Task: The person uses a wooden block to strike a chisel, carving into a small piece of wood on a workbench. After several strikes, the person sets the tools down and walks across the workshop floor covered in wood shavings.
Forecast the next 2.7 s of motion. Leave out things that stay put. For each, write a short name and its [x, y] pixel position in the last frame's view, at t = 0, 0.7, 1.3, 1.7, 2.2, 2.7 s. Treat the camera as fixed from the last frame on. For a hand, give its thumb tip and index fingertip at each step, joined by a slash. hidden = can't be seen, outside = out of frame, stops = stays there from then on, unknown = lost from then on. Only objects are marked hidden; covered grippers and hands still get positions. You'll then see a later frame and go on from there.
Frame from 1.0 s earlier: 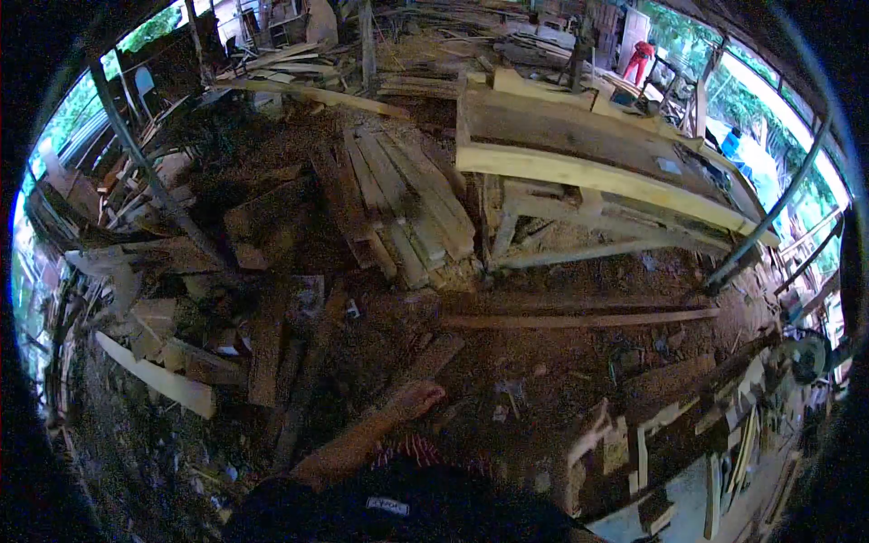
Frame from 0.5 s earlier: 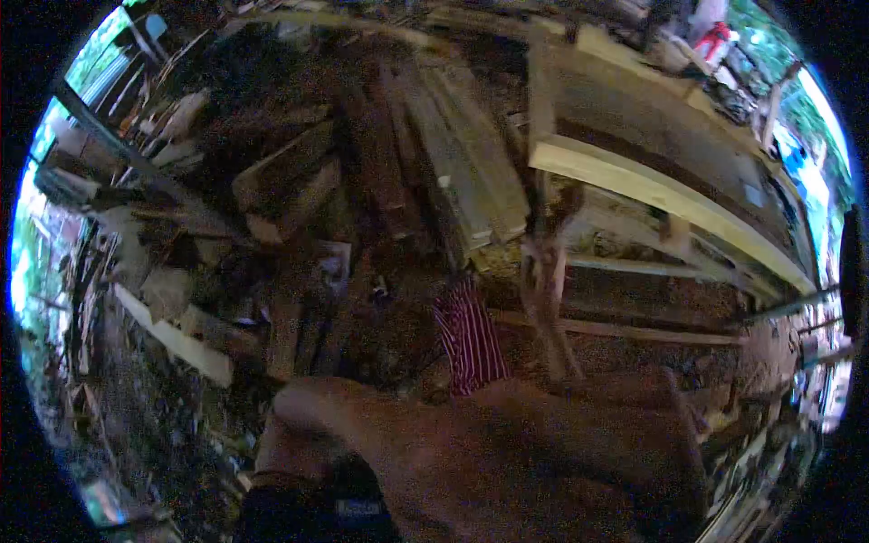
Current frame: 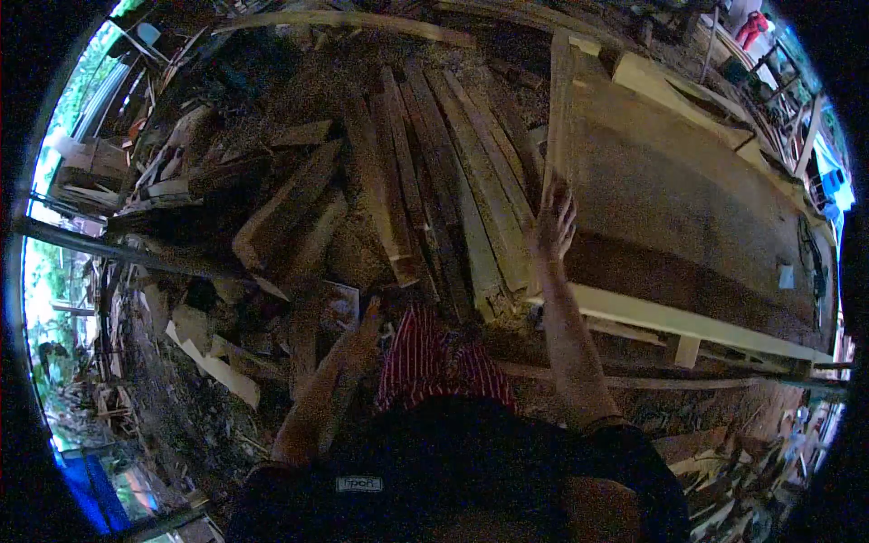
left hand: [383, 322]/[379, 313] [418, 173]/[413, 173] [424, 74]/[423, 79] [450, 38]/[450, 42] [531, 23]/[532, 29] [591, 42]/[594, 46]
right hand: [539, 211]/[551, 182] [582, 246]/[592, 227] [565, 125]/[582, 113] [568, 58]/[576, 47] [554, 89]/[567, 85] [586, 66]/[601, 65]

